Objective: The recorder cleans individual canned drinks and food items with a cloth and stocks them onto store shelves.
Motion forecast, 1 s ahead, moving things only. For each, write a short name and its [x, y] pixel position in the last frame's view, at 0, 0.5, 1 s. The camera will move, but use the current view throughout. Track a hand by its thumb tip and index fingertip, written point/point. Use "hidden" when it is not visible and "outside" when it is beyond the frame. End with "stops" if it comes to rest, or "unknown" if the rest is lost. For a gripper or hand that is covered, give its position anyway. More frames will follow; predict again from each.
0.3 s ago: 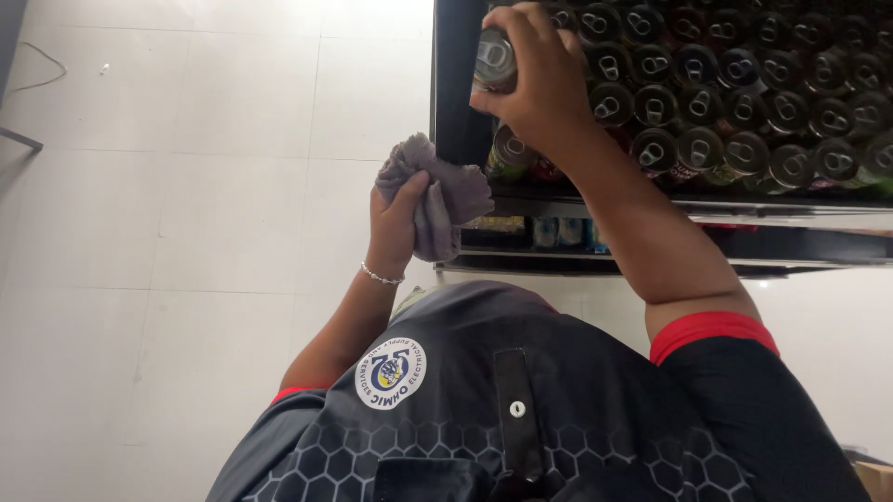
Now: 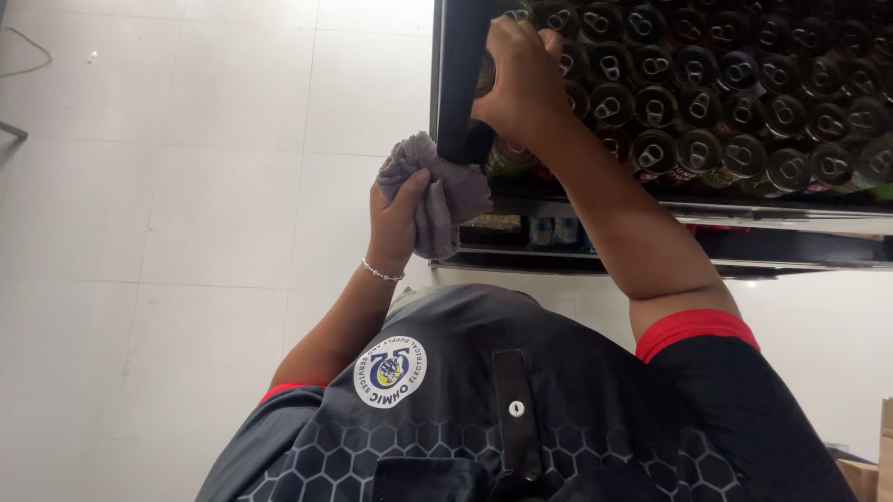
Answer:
drink can with silver pull-tab top: [487, 75] [481, 96] hidden
gray-purple cleaning cloth: [437, 195] [511, 226] [529, 209]
left hand: [422, 173]/[428, 162] [504, 250]/[508, 209] [526, 231]/[524, 186]
right hand: [459, 100]/[474, 52] [474, 119]/[490, 31] [476, 89]/[482, 35]

